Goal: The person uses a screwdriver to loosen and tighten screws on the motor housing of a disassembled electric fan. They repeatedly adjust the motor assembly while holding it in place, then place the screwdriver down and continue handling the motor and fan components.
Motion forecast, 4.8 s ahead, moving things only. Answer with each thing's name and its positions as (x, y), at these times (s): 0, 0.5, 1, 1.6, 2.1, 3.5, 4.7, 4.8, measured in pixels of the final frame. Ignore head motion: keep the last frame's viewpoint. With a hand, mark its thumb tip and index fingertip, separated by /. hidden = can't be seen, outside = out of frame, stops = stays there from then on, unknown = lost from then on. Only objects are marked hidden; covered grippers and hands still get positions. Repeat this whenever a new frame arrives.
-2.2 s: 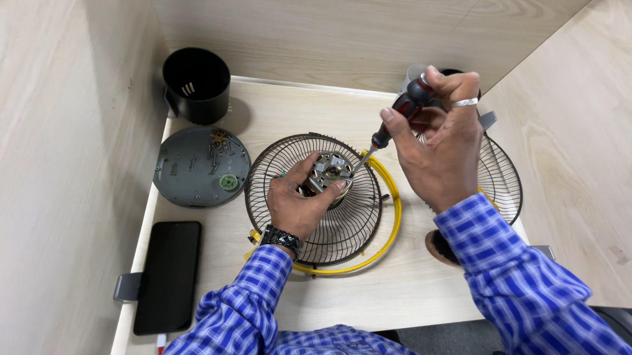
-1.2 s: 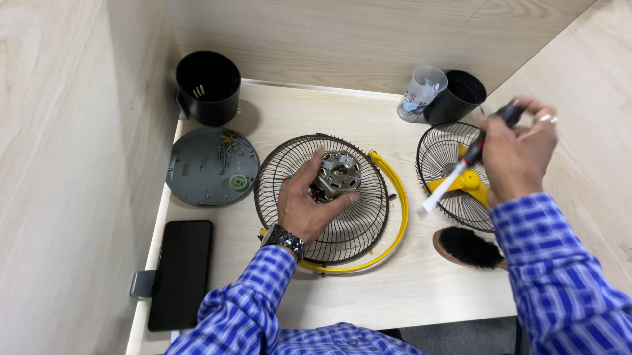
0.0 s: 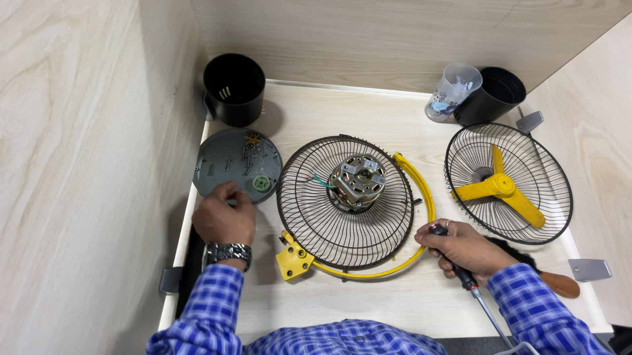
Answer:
black and red screwdriver: (471, 284) (472, 288) (471, 292) (484, 292) (463, 282) hidden hidden hidden
long metal screw: hidden hidden hidden hidden (367, 180) (412, 214) (413, 178) (415, 175)
left hand: (238, 192)/(234, 184) (217, 175)/(208, 164) (249, 148)/(230, 142) (250, 141)/(238, 136) (369, 168)/(363, 160) (401, 208)/(386, 200) (371, 201)/(338, 158) (371, 204)/(340, 156)
right hand: (419, 239)/(419, 243) (420, 240)/(419, 242) (419, 241)/(420, 243) (431, 241)/(429, 244) (442, 255)/(453, 234) (420, 219)/(415, 208) (416, 180)/(413, 177) (418, 176)/(416, 172)

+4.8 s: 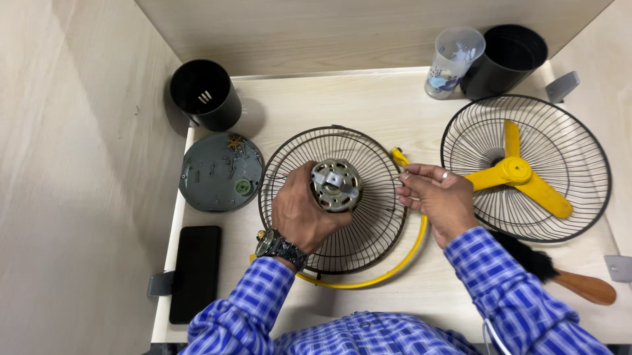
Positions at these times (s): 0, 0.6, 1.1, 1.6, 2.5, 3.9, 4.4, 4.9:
fan motor with wire grille and yellow frame: (334, 200) (340, 203) (348, 211) stops
long metal screw: (403, 174) (410, 168) (405, 176) (380, 199) (387, 219) (372, 244) (377, 244) (394, 249)
left hand: (348, 212)/(314, 163) (340, 217)/(339, 158) (311, 208)/(283, 159) (304, 195)/(305, 183) (297, 232)/(300, 219) (224, 208)/(214, 207) stops
right hand: (405, 176)/(405, 170) (424, 167)/(423, 164) (415, 173)/(416, 170) (392, 203)/(392, 196) (392, 222)/(393, 213) (376, 244)/(379, 237) (380, 244)/(383, 237) (399, 248)/(402, 241)

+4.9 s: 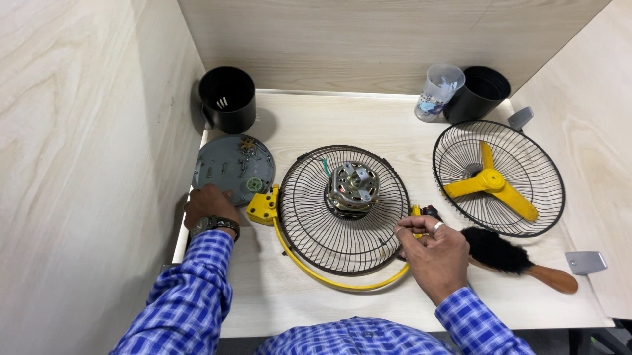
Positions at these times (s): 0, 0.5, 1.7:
long metal screw: (394, 231) (396, 233) (353, 240)
left hand: (228, 193)/(217, 198) (225, 197)/(212, 191) (355, 236)/(358, 251)
right hand: (399, 229)/(401, 225) (401, 233)/(402, 229) (358, 245)/(356, 234)

